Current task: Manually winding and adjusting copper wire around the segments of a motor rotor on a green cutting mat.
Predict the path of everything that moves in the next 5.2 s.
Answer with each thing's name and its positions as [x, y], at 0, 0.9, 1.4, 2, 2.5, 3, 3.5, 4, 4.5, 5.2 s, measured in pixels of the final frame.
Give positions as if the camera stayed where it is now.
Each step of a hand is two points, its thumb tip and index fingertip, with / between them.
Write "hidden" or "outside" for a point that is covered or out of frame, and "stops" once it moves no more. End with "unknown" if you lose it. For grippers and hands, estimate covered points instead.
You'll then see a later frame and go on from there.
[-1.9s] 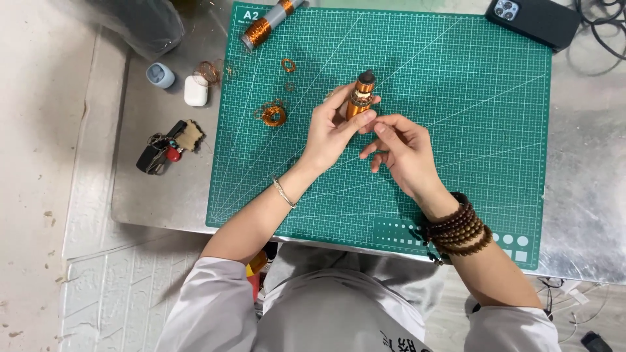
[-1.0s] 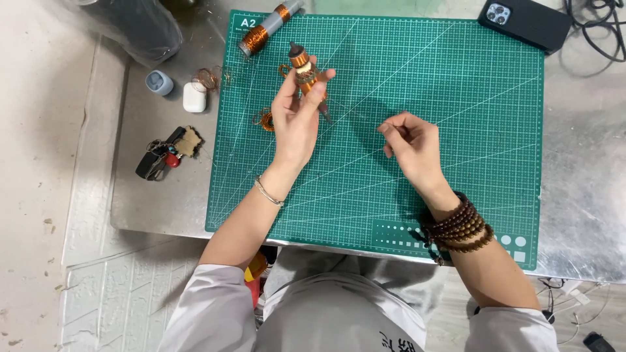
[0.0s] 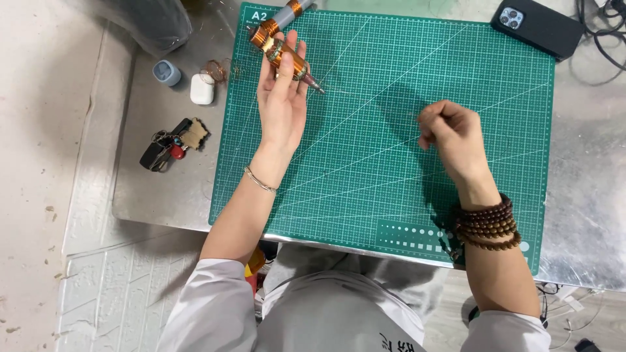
copper-wound motor rotor: [285, 59] [344, 91] [344, 91] [346, 91] [352, 94] [363, 100] stops
thin copper wire strand: [372, 101] [419, 101] [419, 101] [395, 110] [380, 124] [380, 125] hidden hidden hidden hidden
left hand: [287, 59]/[279, 33] [351, 93]/[348, 68] [350, 93]/[347, 68] [353, 93]/[350, 67] [360, 99]/[357, 72] [370, 107]/[371, 81] [371, 108]/[370, 81] [371, 109]/[371, 83] stops
right hand: [424, 115]/[423, 123] [496, 100]/[491, 109] [497, 97]/[492, 104] [423, 115]/[418, 103] [388, 130]/[386, 121] [385, 128]/[391, 121] [382, 127]/[384, 125] [381, 127]/[383, 122] [379, 127]/[380, 123] [377, 130]/[379, 135]

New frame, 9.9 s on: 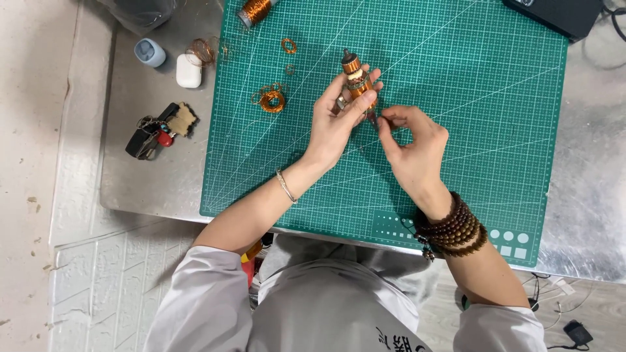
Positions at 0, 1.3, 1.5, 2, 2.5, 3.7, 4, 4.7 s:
right hand: [382, 117]/[382, 112] [381, 119]/[379, 120] [381, 115]/[380, 118] [381, 120]/[380, 122] [381, 116]/[381, 117] [382, 121]/[384, 125] [379, 124]/[379, 132] [380, 121]/[375, 125]

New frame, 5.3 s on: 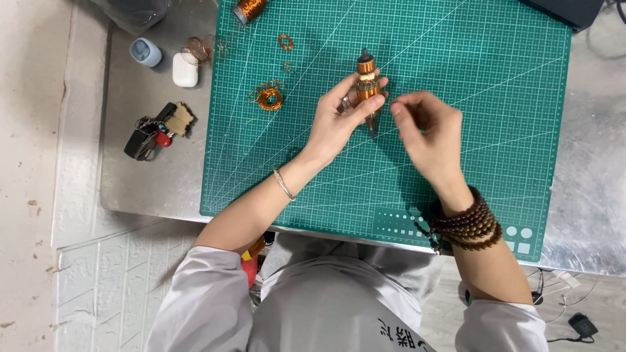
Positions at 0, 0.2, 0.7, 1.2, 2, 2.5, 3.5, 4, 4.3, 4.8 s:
copper-wound motor rotor: [368, 91] [380, 102] [384, 108] [382, 111] [379, 112] [378, 116] [377, 121] [381, 117] [384, 112] [381, 105]
thin copper wire strand: [388, 103] [394, 101] [411, 97] [429, 92] hidden hidden [394, 117] [404, 111] [408, 108] [427, 88]
left hand: [383, 99]/[378, 69] [392, 118]/[390, 86] [393, 126]/[394, 95] [392, 127]/[397, 108] [379, 103]/[389, 97] [378, 111]/[388, 113] [381, 112]/[387, 124] [378, 118]/[395, 109] [380, 124]/[394, 101] [375, 105]/[390, 85]
right hand: [396, 106]/[391, 106] [398, 100]/[395, 93] [407, 97]/[401, 97] [460, 82]/[458, 87] [395, 112]/[388, 96] [386, 121]/[405, 144] [399, 113]/[416, 137] [407, 107]/[424, 137] [413, 106]/[424, 133] [467, 75]/[458, 88]

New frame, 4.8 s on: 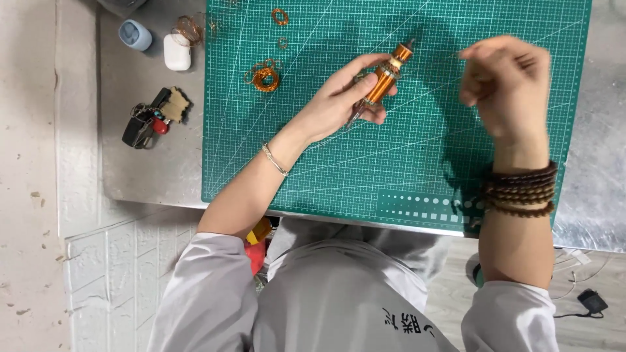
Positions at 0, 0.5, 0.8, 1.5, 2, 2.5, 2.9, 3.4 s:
copper-wound motor rotor: [383, 82] [360, 48] [358, 45] [378, 64] [382, 71] [382, 70] [370, 61] [328, 35]
thin copper wire strand: [432, 61] [425, 66] [421, 69] [410, 77] [414, 85] [417, 82] [411, 73] [413, 60]
left hand: [376, 83]/[393, 59] [356, 63]/[362, 22] [358, 61]/[355, 27] [377, 80]/[383, 47] [385, 86]/[388, 57] [384, 85]/[388, 57] [373, 78]/[380, 47] [321, 57]/[324, 14]
right hand: [476, 44]/[467, 60] [371, 100]/[384, 85] [385, 90]/[381, 96] [410, 80]/[424, 108] [416, 85]/[440, 119] [426, 78]/[432, 112] [422, 76]/[436, 112] [458, 70]/[439, 82]

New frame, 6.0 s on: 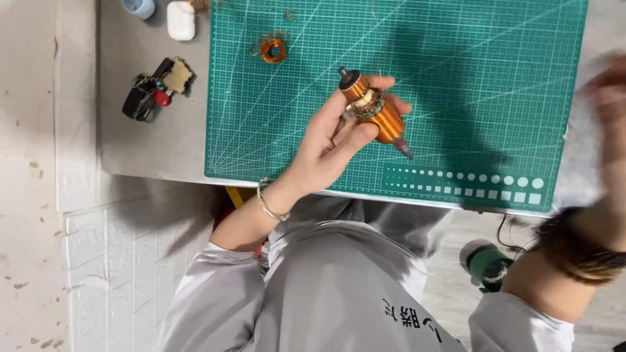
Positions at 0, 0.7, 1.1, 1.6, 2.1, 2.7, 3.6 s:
copper-wound motor rotor: [377, 113] [384, 114] [389, 119] [390, 122] [388, 125] [385, 122] [373, 108]
left hand: [371, 127]/[387, 85] [401, 137]/[391, 67] [403, 142]/[401, 76] [407, 146]/[407, 78] [397, 147]/[406, 85] [397, 151]/[398, 80] [373, 127]/[377, 68]
right hand: [609, 99]/[603, 68] [398, 133]/[406, 130] [407, 130]/[416, 133] [410, 132]/[412, 132] [406, 131]/[410, 134] [403, 149]/[398, 141] [396, 145]/[399, 149]

